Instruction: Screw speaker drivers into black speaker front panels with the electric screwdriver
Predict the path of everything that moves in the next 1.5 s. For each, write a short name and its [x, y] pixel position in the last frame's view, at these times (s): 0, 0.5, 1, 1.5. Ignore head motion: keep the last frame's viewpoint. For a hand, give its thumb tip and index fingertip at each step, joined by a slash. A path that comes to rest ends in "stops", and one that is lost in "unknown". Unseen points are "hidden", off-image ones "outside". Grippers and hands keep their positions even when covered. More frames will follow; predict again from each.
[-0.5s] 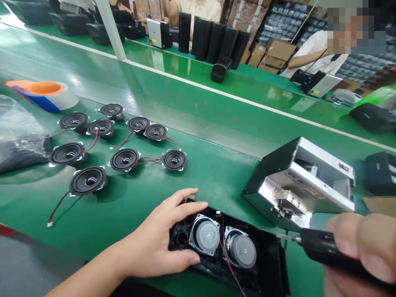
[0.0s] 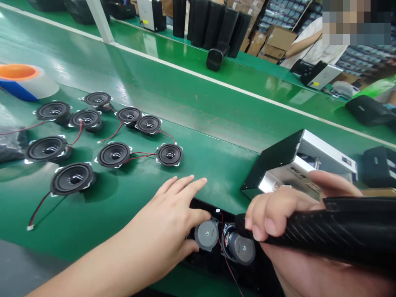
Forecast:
black electric screwdriver: hidden [330, 222] [327, 220] [326, 230]

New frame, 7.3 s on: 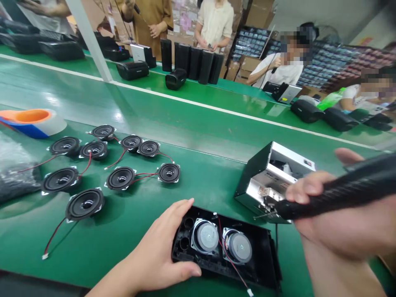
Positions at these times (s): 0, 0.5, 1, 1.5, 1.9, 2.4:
black electric screwdriver: hidden [232, 191] [219, 188] [211, 196] [228, 189] [386, 196]
left hand: [199, 273]/[190, 202] [203, 287]/[190, 198] [205, 288]/[192, 200] [205, 286]/[193, 200] [205, 284]/[194, 199] [199, 271]/[189, 197]

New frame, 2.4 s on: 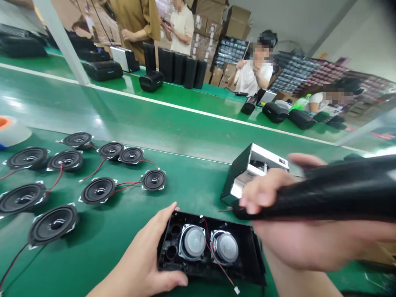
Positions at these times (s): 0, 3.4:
black electric screwdriver: [328, 194] outside
left hand: [187, 284]/[175, 206] outside/[184, 208]
right hand: outside/[288, 169] [194, 289]/outside

